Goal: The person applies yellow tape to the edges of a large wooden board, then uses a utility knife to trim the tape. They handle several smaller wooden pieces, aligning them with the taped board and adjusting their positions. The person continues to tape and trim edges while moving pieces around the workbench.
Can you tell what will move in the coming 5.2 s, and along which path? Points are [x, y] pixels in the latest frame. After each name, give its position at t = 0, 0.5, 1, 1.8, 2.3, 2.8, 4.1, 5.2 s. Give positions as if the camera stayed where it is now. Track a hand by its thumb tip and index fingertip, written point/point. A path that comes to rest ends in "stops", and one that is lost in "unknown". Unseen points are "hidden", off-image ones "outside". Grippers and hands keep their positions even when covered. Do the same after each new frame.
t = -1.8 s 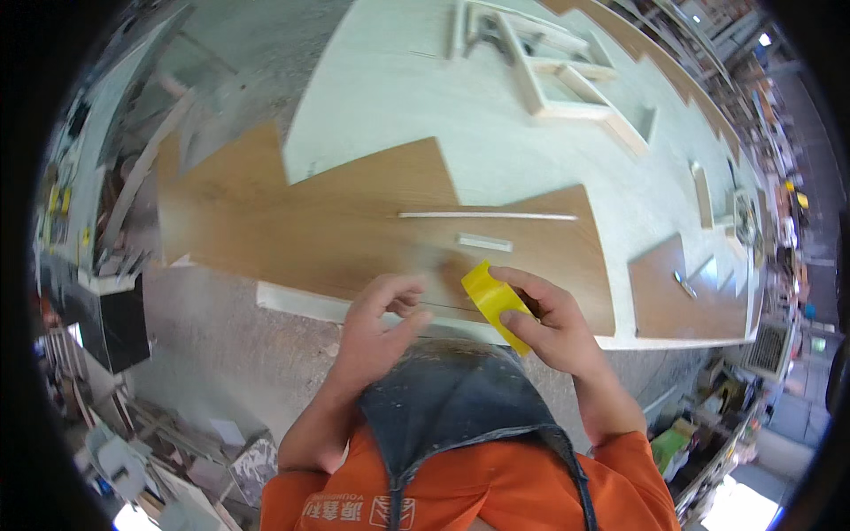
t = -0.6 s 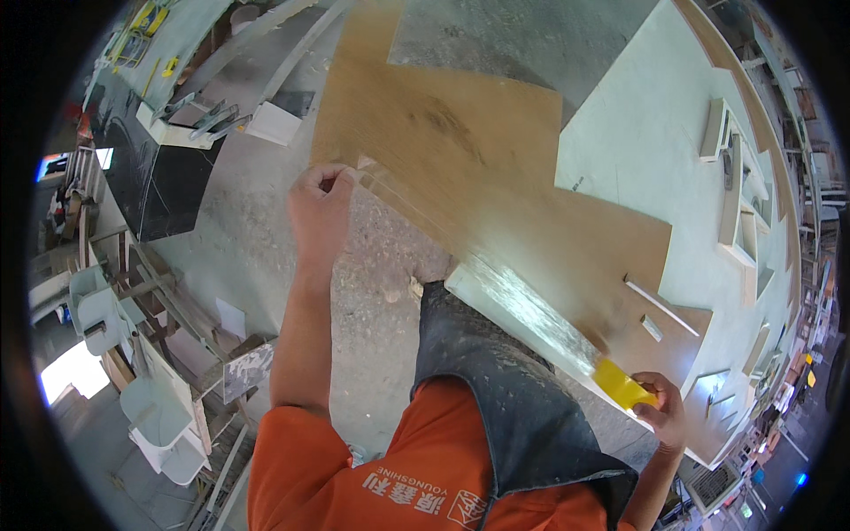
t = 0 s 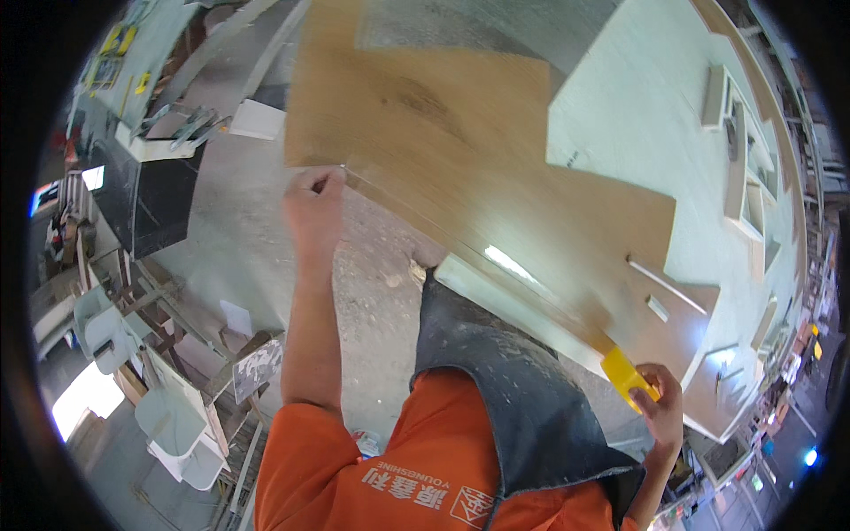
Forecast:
yellow tape roll: [630, 380] [622, 370] [621, 368] [619, 364] [614, 357] [608, 348] [610, 348] [616, 367]
left hand: [337, 173]/[332, 171] [328, 168]/[319, 167] [332, 172]/[328, 171] [325, 170]/[319, 170] [324, 169]/[316, 172] [333, 176]/[325, 174] [345, 97]/[310, 73] [552, 235]/[544, 194]
right hand: [631, 392]/[638, 375] [621, 377]/[630, 359] [620, 370]/[627, 356] [617, 366]/[626, 352] [611, 358]/[621, 345] [605, 345]/[616, 339] [611, 342]/[620, 334] [620, 376]/[620, 366]

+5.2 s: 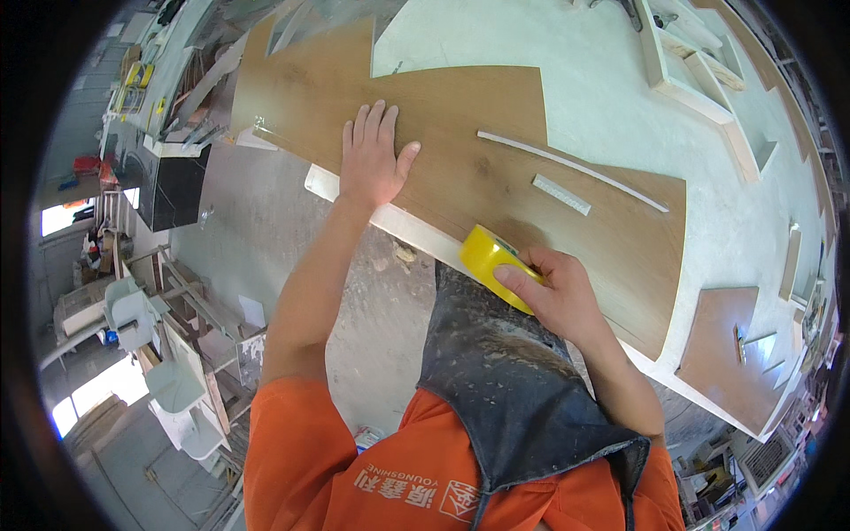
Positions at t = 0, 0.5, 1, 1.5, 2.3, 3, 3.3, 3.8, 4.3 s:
yellow tape roll: [502, 269] [583, 301] [689, 377] [694, 381] [686, 380] stops
left hand: [413, 144]/[391, 108] [407, 147]/[388, 110] [379, 137]/[359, 112] [622, 358]/[616, 349] [642, 355]/[638, 353] [642, 357]/[639, 346] [646, 353]/[638, 330] [646, 362]/[652, 339] [549, 269]/[511, 246]
right hand: [500, 275]/[522, 277] [584, 327]/[598, 306] [695, 395]/[695, 375] [698, 390]/[698, 368] [682, 375]/[689, 361] [674, 368]/[684, 352] [671, 365]/[683, 350] [675, 375]/[683, 355] [690, 382]/[686, 369]

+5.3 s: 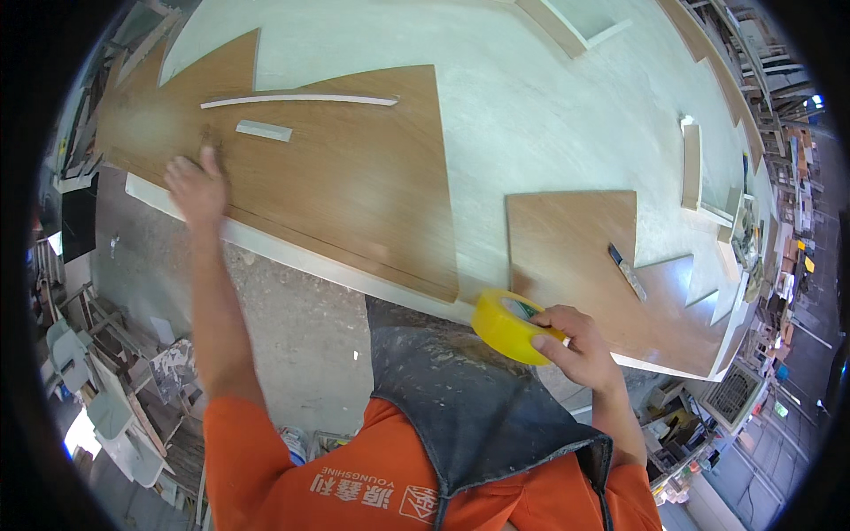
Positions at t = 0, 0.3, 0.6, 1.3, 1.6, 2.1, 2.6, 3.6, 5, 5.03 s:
yellow tape roll: [515, 327] [501, 322] [526, 326] [539, 314] [549, 317] [560, 318] [560, 320] [539, 314] [619, 282] [619, 282]
utility knife: [627, 271] [627, 271] [627, 271] [620, 260] [624, 244] [486, 254] [476, 261] [578, 327] [504, 331] [493, 329]
left hand: [211, 152]/[177, 158] [427, 224]/[369, 197] [439, 226]/[384, 204] [487, 298]/[470, 291] [485, 295]/[489, 289] [482, 293]/[497, 291] [482, 292]/[497, 292] [504, 292]/[503, 296] [402, 253]/[419, 213] [403, 256]/[420, 214]
right hand: [535, 343]/[535, 327] [520, 334]/[519, 320] [547, 330]/[546, 323] [620, 265]/[633, 246] [621, 259]/[619, 246] [498, 267]/[477, 268] [487, 278]/[463, 277] [558, 350]/[553, 322] [493, 351]/[493, 335] [487, 344]/[489, 333]

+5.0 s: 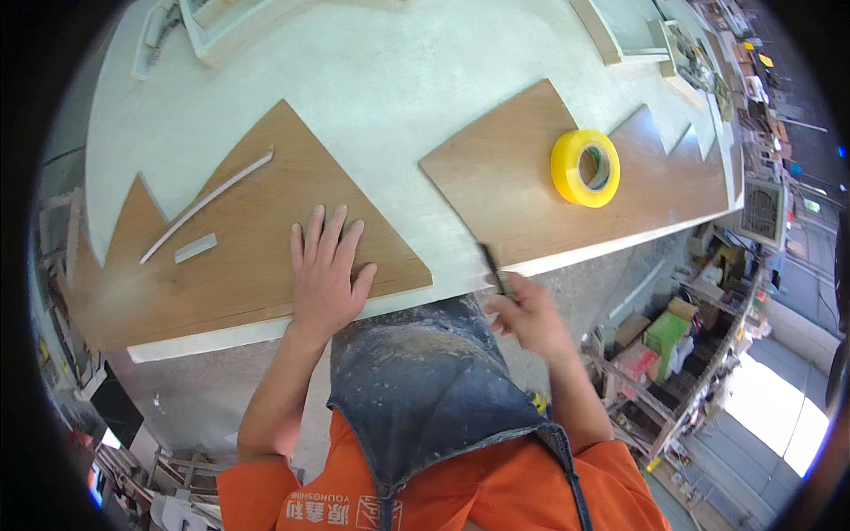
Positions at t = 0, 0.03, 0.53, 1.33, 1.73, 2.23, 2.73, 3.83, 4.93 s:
utility knife: [498, 277] [486, 282] [428, 269] [470, 375] [465, 362] [427, 290] [191, 299] [108, 331] [103, 324]
left hand: [363, 268]/[353, 226] [365, 269]/[354, 226] [365, 272]/[356, 226] [411, 290]/[421, 256] [419, 294]/[433, 255] [248, 300]/[208, 278] [122, 329]/[109, 335] [118, 337]/[118, 327] [115, 338]/[116, 330]
right hand: [497, 302]/[490, 287] [487, 300]/[484, 287] [435, 291]/[446, 293] [464, 384]/[465, 383] [460, 375]/[461, 377] [425, 303]/[417, 298] [193, 311]/[199, 304] [106, 328]/[105, 328] [103, 323]/[102, 323]

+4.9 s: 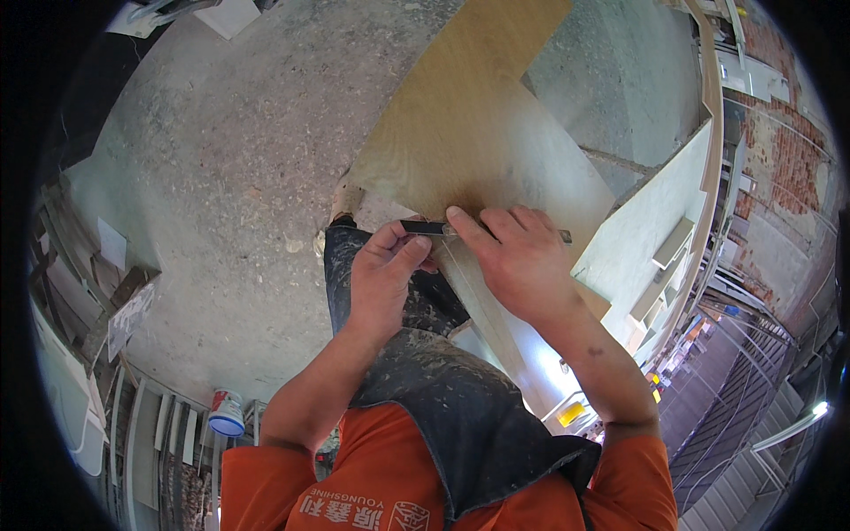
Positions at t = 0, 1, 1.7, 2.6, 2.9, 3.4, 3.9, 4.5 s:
utility knife: [471, 231] [531, 276] [511, 312] [527, 356] [530, 362] [568, 364] [537, 393] [564, 411]
left hand: [421, 237]/[427, 226] [403, 215]/[418, 206] [416, 191]/[412, 191] [253, 219]/[257, 205] [314, 313]/[310, 305] [322, 329]/[322, 320] [524, 271]/[510, 266] [558, 360]/[560, 352]
right hand: [485, 248]/[461, 211] [543, 291]/[540, 269] [515, 332]/[519, 314] [522, 363]/[522, 358] [523, 373]/[530, 364] [559, 364]/[567, 359] [533, 395]/[535, 393] [559, 410]/[564, 414]

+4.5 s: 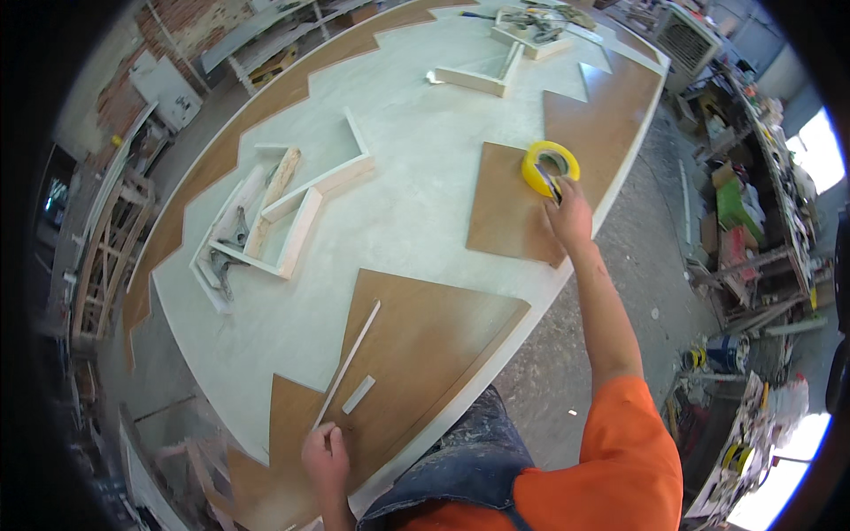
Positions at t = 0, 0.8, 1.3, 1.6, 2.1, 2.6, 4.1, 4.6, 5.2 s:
yellow tape roll: [550, 169] [338, 505] outside outside outside outside outside stops
utility knife: [551, 187] [353, 468] outside outside outside outside outside stops
left hand: [337, 433]/[332, 429] outside outside outside outside outside [221, 492]/[222, 492] stops
right hand: [548, 204]/[558, 182] [370, 494]/[348, 475] outside outside outside outside outside stops

